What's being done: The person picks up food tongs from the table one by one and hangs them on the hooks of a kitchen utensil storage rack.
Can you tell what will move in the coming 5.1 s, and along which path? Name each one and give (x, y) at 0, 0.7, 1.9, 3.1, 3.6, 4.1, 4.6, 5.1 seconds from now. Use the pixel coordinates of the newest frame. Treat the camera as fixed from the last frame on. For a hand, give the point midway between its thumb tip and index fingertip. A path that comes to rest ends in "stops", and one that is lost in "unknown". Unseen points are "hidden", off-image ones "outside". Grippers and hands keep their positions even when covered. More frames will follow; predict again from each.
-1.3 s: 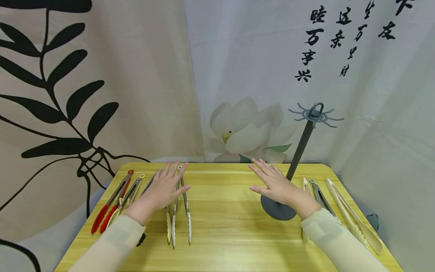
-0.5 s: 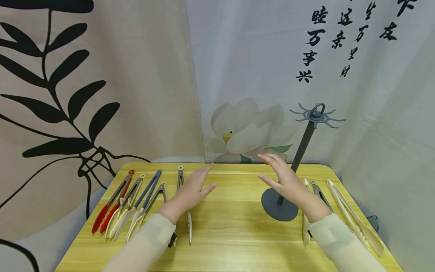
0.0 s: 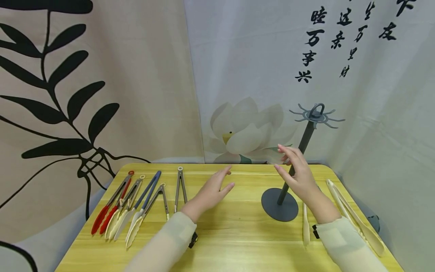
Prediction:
dark gray utensil rack with hooks: (298, 158) (298, 158) (298, 158) (297, 158) (295, 156) (289, 156) (281, 158) (271, 157)
left hand: (230, 174) (249, 171) (284, 167) (291, 165) (290, 166) (285, 165) (278, 166) (269, 166)
right hand: (273, 157) (306, 146) (306, 134) (304, 135) (301, 132) (295, 132) (285, 133) (275, 133)

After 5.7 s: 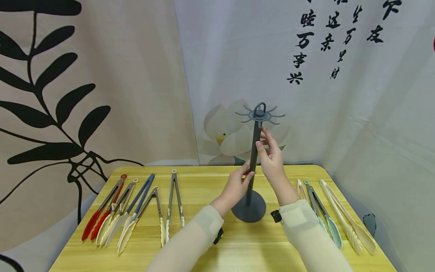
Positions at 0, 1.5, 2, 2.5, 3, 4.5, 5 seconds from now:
dark gray utensil rack with hooks: (254, 159) (235, 160) stops
left hand: (252, 166) (233, 167) (231, 168) (230, 168) (230, 168) (203, 123) (219, 110)
right hand: (256, 135) (234, 136) (230, 136) (231, 137) (230, 136) (262, 166) (270, 181)

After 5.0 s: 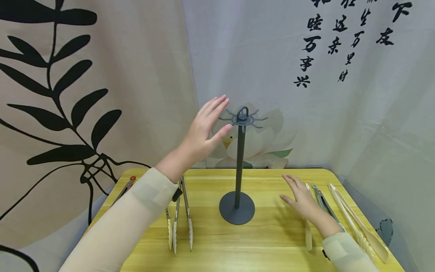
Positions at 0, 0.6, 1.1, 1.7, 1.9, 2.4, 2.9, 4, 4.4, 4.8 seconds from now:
cream plastic tongs: (309, 221) (309, 221) (309, 221) (309, 221) (309, 221) (309, 221) (304, 214) (298, 203) (296, 195) (291, 188)
left hand: (226, 113) (246, 116) (245, 118) stops
right hand: (277, 184) (284, 192) (287, 191) (297, 195) (299, 197) (301, 202) (302, 207) (297, 192) (295, 185) (292, 179)

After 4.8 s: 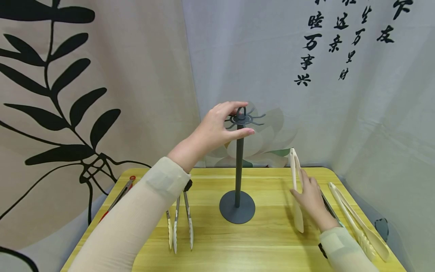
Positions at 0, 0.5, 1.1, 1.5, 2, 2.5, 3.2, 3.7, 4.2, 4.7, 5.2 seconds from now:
cream plastic tongs: (298, 187) (294, 182) (290, 174) (290, 170) (288, 165) (288, 160) (283, 155) (281, 152) (279, 149) (278, 147) (274, 147)
right hand: (292, 178) (288, 173) (285, 167) (283, 164) (281, 161) (281, 156) (276, 152) (275, 149) (272, 146) (269, 144) (266, 144)

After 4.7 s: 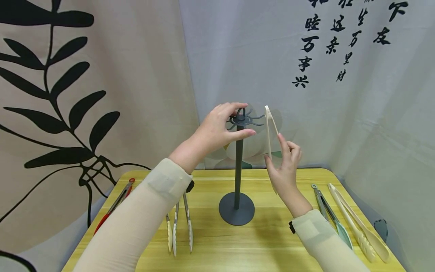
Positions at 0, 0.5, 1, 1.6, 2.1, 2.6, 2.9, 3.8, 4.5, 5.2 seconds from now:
cream plastic tongs: (276, 148) (272, 148) (268, 148) (265, 148) (265, 148) (265, 148) (264, 149) (259, 153) (258, 152) (252, 153)
right hand: (268, 145) (265, 145) (262, 146) (259, 147) (258, 147) (258, 147) (256, 148) (251, 153) (251, 154) (261, 157)

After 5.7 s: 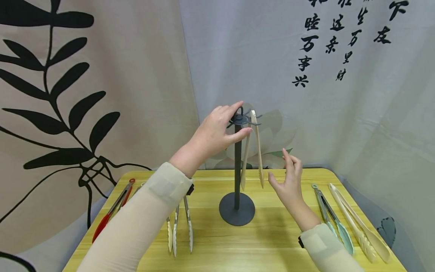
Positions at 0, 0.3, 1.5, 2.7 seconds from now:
left hand: (243, 117) (239, 115) (232, 115) (231, 112)
right hand: (273, 162) (279, 166) (299, 176) (317, 196)

